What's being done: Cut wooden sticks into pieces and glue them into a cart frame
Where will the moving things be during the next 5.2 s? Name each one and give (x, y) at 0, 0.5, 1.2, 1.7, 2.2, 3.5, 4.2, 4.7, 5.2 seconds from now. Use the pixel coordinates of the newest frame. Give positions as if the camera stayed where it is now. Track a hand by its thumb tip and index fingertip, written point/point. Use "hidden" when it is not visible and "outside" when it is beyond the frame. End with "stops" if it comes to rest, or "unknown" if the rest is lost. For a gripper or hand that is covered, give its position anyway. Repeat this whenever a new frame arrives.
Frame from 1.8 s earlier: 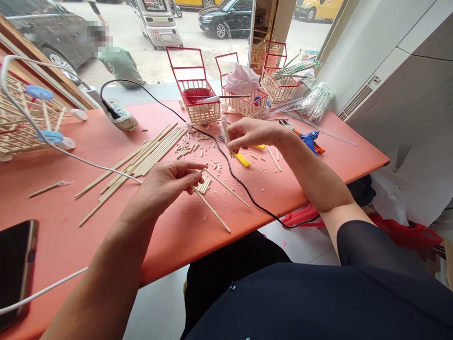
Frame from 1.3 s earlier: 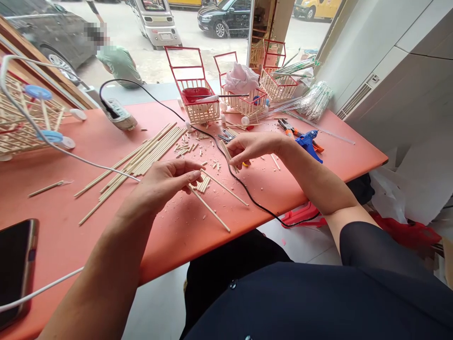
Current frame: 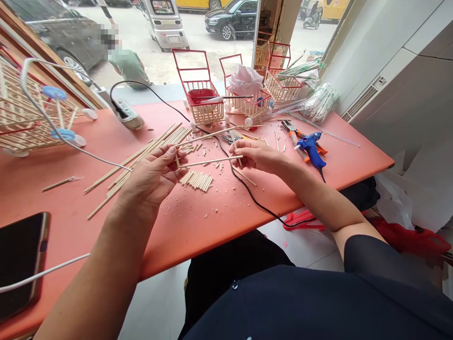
U-shaped wooden stick frame: (207, 150) (208, 144) (217, 153) (218, 158) (205, 144) (211, 149) (203, 177) (204, 186) (203, 186)
short wooden stick: (236, 151) (236, 137) (238, 143) (238, 143) hidden hidden hidden hidden (253, 179)
left hand: (184, 148)/(174, 149) (188, 151)/(180, 152) (207, 161)/(203, 162) (215, 180)/(207, 171) (213, 167)/(199, 160) (218, 168)/(208, 164) (190, 152)/(188, 151) (200, 159)/(196, 158) (199, 158)/(195, 158)
right hand: (231, 156)/(231, 153) (219, 144)/(219, 145) (223, 139)/(229, 144) (223, 140)/(227, 146) (215, 161)/(225, 164) (214, 170)/(228, 172) (224, 192)/(239, 192) (253, 162)/(255, 170) (251, 160)/(248, 165)

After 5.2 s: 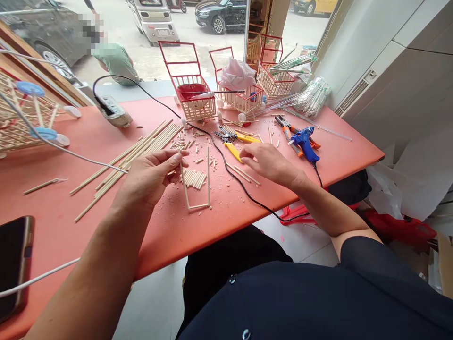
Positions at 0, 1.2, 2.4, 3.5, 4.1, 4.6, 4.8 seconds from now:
blue hot glue gun: (303, 139) (305, 139) (222, 123) (223, 128) stops
left hand: (191, 155)/(187, 154) (195, 159)/(191, 161) (198, 156)/(194, 166) stops
right hand: (245, 156)/(242, 161) (304, 149)/(310, 140) (233, 127)/(237, 151) (233, 138)/(248, 159) (233, 139)/(248, 156) stops

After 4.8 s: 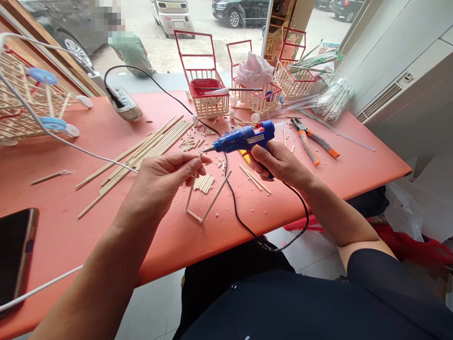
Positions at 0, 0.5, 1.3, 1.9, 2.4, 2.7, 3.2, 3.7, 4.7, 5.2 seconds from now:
blue hot glue gun: (246, 138) (247, 138) (247, 137) (248, 136) (248, 137) (249, 138) (245, 147) (239, 159) (259, 127) (319, 127)
right hand: (251, 148)/(262, 162) (249, 147)/(262, 160) (249, 148)/(263, 162) (248, 148)/(262, 161) (245, 150)/(263, 162) (242, 152)/(261, 162) (236, 164)/(252, 161) (238, 178)/(244, 162) (250, 147)/(252, 143) (310, 140)/(318, 126)

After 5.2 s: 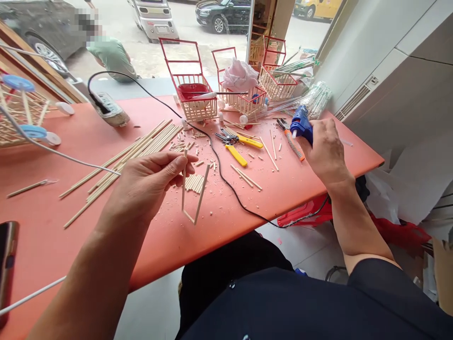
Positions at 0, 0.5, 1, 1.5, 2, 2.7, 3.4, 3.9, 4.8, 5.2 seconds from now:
U-shaped wooden stick frame: (193, 193) (195, 191) (196, 190) (199, 188) (200, 189) stops
blue hot glue gun: (302, 125) (302, 142) stops
short wooden stick: (250, 178) (250, 178) (247, 179) (247, 167) (209, 151) (209, 161) (208, 161) (209, 159) (211, 154) (209, 154)
left hand: (200, 161)/(196, 162) (200, 162)/(194, 162) (199, 159)/(195, 161) (202, 161)/(196, 165) (206, 161)/(199, 166) (209, 161)/(201, 169) (209, 162)/(200, 175) (210, 161)/(200, 172) (208, 161)/(202, 170) (205, 162)/(202, 170)
right hand: (295, 137)/(301, 124) (303, 150)/(308, 142) (253, 178)/(252, 178) (255, 165)/(253, 170) (216, 160)/(226, 161) (208, 176)/(222, 171) (206, 174)/(219, 171) (209, 169)/(222, 167) (220, 159)/(228, 161) (222, 158)/(229, 160)

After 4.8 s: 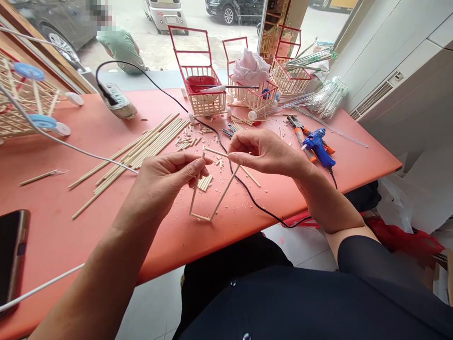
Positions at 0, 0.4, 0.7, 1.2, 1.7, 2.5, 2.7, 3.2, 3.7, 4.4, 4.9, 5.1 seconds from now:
right hand: (229, 158)/(236, 160) (230, 156)/(237, 159) (230, 157)/(237, 160) (230, 157)/(237, 159) (230, 157)/(236, 159) (228, 158)/(235, 161) (228, 157)/(235, 160) (218, 157)/(234, 163) (222, 156)/(236, 163) (225, 156)/(238, 163) stops

